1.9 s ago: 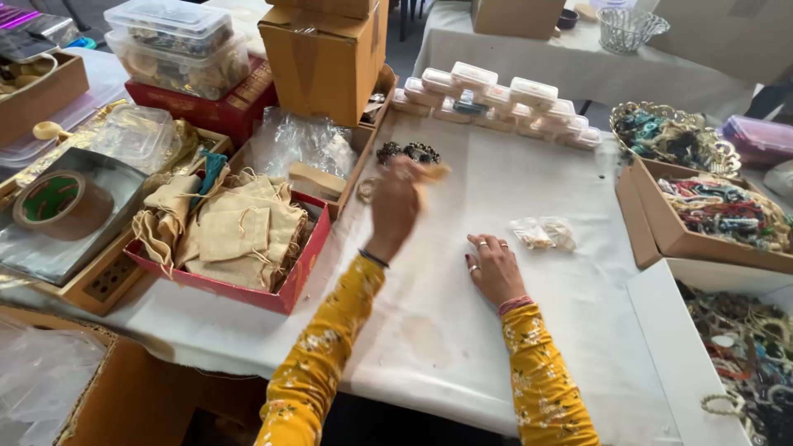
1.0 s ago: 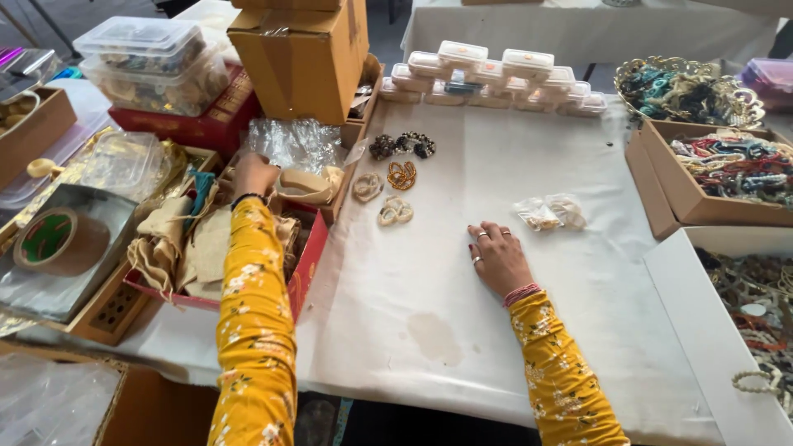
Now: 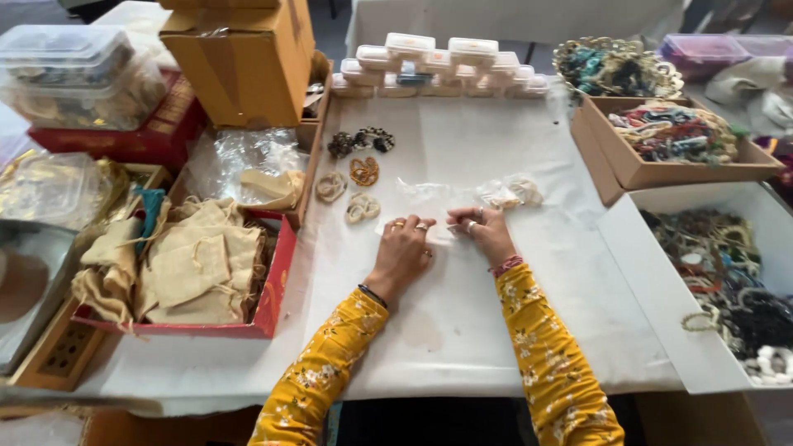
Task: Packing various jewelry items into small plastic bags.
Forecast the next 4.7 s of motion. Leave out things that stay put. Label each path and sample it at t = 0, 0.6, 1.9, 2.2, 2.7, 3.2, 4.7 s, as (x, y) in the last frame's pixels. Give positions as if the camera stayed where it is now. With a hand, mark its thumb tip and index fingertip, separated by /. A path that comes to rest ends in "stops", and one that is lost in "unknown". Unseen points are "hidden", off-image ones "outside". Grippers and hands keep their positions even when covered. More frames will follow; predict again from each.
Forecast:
clear plastic bag: (431, 211) (409, 207) (402, 199) (410, 198) (412, 199) (390, 219) (434, 217)
left hand: (423, 246)/(434, 222) (442, 235)/(422, 226) (430, 227)/(416, 219) (429, 224)/(417, 224) (426, 228)/(420, 229) (430, 239)/(428, 236) (454, 281)/(459, 233)
right hand: (465, 225)/(454, 213) (430, 232)/(437, 228) (431, 227)/(428, 223) (432, 227)/(428, 228) (441, 220)/(439, 219) (428, 238)/(433, 233) (450, 213)/(417, 211)

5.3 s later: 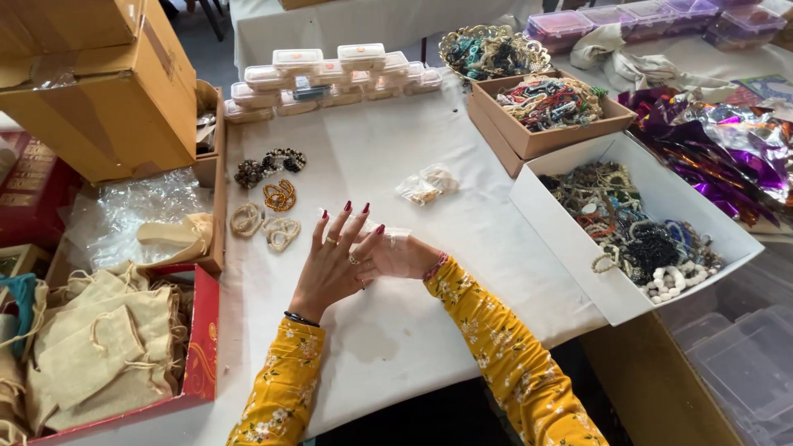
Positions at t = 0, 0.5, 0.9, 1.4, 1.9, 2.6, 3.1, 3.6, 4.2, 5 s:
clear plastic bag: (384, 245) (364, 233) (348, 228) (298, 216) (250, 199) (323, 217) (320, 217) (312, 221) (341, 227) (334, 228)
black and white bead bracelets: (285, 161) (285, 161) (285, 161) (285, 161) (285, 161) (285, 161) (303, 155) (357, 212) (359, 229) (383, 193)
left hand: (376, 270)/(381, 226) (353, 252)/(348, 207) (344, 243)/(323, 203) (325, 224)/(272, 201) (285, 212)/(201, 201) (350, 224)/(299, 202) (350, 224)/(298, 199) (341, 230)/(286, 200) (348, 243)/(308, 205) (349, 244)/(305, 207)
right hand: (384, 232)/(349, 236) (380, 231)/(350, 234) (399, 213)/(375, 216) unknown

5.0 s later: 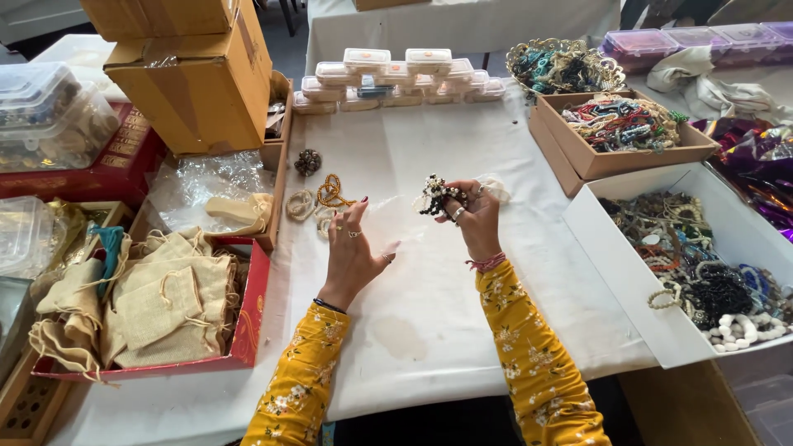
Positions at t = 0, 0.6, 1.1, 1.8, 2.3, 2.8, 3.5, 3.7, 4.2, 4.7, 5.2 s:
clear plastic bag: (387, 227) (388, 219) (384, 220) (393, 231) (426, 240) (392, 217) (404, 188) (405, 185) (411, 199) (414, 207) (412, 206)
black and white bead bracelets: (440, 198) (442, 198) (418, 222) (389, 243) (422, 263) (391, 230) (402, 217) (402, 215) (410, 226) stops
left hand: (398, 243)/(362, 203) (391, 240)/(360, 202) (395, 249)/(365, 200) (413, 248)/(374, 202) (412, 251)/(420, 242) (368, 218)/(372, 221) (374, 222)/(376, 218) (373, 218)/(373, 223) (379, 218)/(377, 230) (383, 224)/(383, 231) (377, 218)/(371, 219)
right hand: (447, 200)/(446, 186) (445, 203)/(445, 190) (423, 221)/(419, 208) (410, 229)/(407, 223) (429, 219)/(428, 212) (408, 238)/(405, 230) (425, 215)/(421, 214) (425, 215)/(419, 212) (428, 210)/(414, 217) (437, 209)/(425, 218) (437, 206)/(420, 217)

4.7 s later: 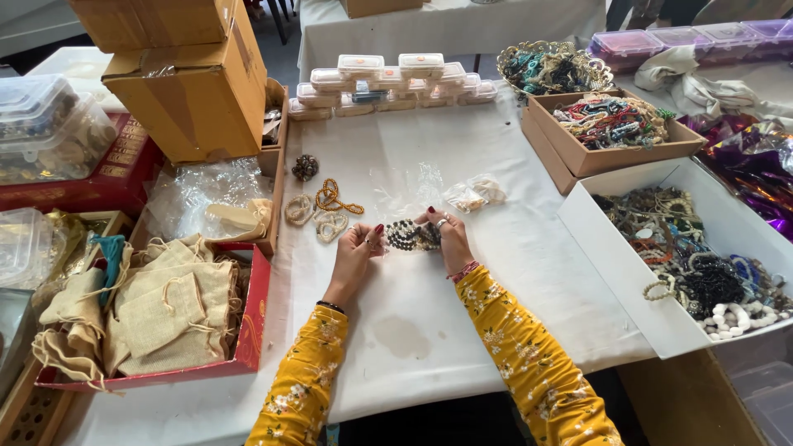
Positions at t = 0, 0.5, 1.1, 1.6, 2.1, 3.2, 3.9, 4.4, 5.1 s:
clear plastic bag: (408, 211) (405, 210) (399, 230) (397, 226) (397, 234) (398, 236) (394, 230) (392, 220) (397, 220)
black and white bead bracelets: (409, 235) (407, 235) (399, 240) (397, 235) (397, 243) (396, 237) (393, 232) (392, 223) (397, 221)
left hand: (377, 229)/(377, 235) (371, 222)/(365, 224) (388, 237)/(393, 228) (378, 230)/(387, 232) (374, 236)/(351, 197) (374, 224)/(385, 230) (361, 221)/(374, 221) (379, 237)/(363, 208) (372, 242)/(375, 219)
right hand: (431, 212)/(419, 221) (430, 209)/(414, 220) (414, 225)/(405, 223) (418, 221)/(407, 225) (424, 229)/(427, 199) (416, 227)/(412, 227) (418, 221)/(413, 220) (424, 223)/(420, 208) (427, 235)/(416, 216)

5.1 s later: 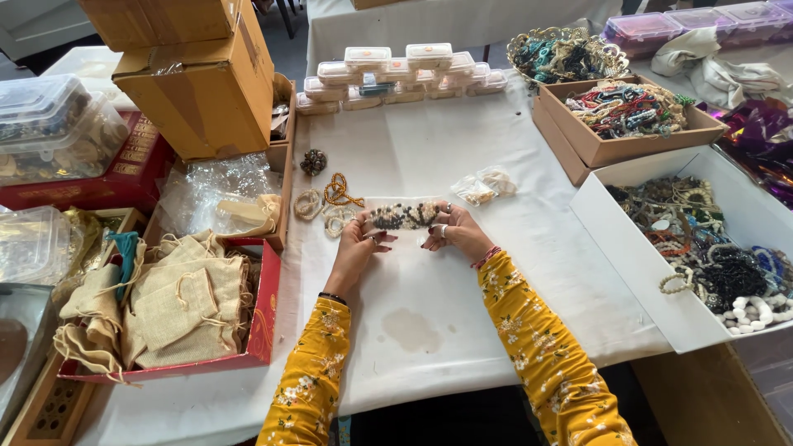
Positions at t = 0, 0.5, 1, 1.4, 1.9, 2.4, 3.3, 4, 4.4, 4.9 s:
clear plastic bag: (404, 214) (414, 225) (408, 226) (411, 228) (411, 227) (412, 227) (406, 237) (415, 222) (407, 222) (406, 221)
black and white bead bracelets: (404, 216) (414, 226) (409, 241) (414, 247) (414, 248) (414, 248) (410, 255) (419, 235) (408, 236) (408, 231)
left hand: (379, 237)/(382, 214) (387, 236)/(393, 230) (372, 234)/(385, 209) (390, 224)/(376, 191) (388, 226)/(382, 197) (390, 225)/(381, 198) (378, 214)/(371, 204) (394, 233)/(393, 212) (391, 238)/(384, 201) (392, 239)/(385, 206)
right hand: (435, 229)/(423, 210) (445, 219)/(432, 207) (436, 218)/(425, 204) (434, 215)/(429, 194) (429, 217)/(429, 188) (433, 214)/(433, 189) (443, 209)/(436, 202) (445, 208)/(444, 199) (435, 227)/(423, 201) (433, 227)/(422, 202)

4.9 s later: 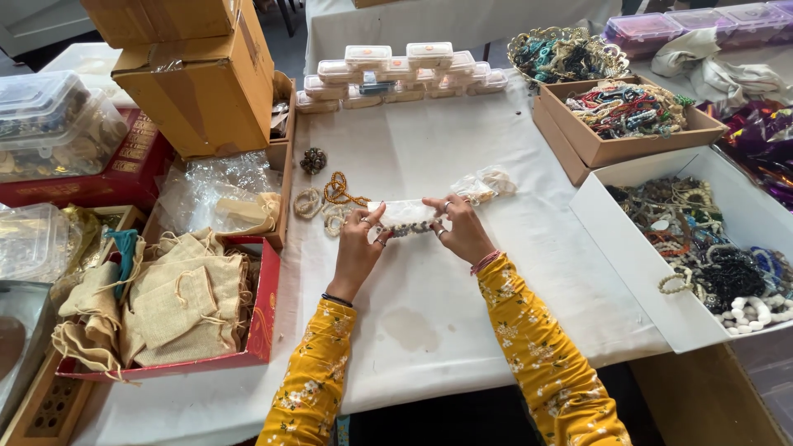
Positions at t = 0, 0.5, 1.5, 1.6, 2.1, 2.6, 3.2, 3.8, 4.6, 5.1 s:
clear plastic bag: (406, 218) (409, 228) (407, 211) (406, 202) (453, 153) (470, 155) stops
black and white bead bracelets: (408, 228) (409, 229) (407, 211) (406, 202) (452, 152) (470, 155) stops
clear plastic bag: hidden hidden hidden hidden hidden hidden hidden (218, 182) (397, 184) (387, 193)
left hand: (392, 237)/(385, 203) (394, 236)/(385, 225) (395, 234)/(362, 206) (396, 235)/(364, 206) (393, 239)/(368, 214) (363, 216)/(347, 198) (282, 162)/(256, 169) (293, 158)/(268, 170) (382, 198)/(364, 170) (360, 198)/(364, 193)
right hand: (433, 224)/(422, 199) (429, 230)/(427, 217) (430, 218)/(411, 206) (431, 210)/(413, 198) (467, 155)/(469, 159) (411, 220)/(406, 203) (407, 220)/(402, 204) (404, 223)/(401, 206) (391, 232)/(401, 191) (413, 206)/(410, 198)

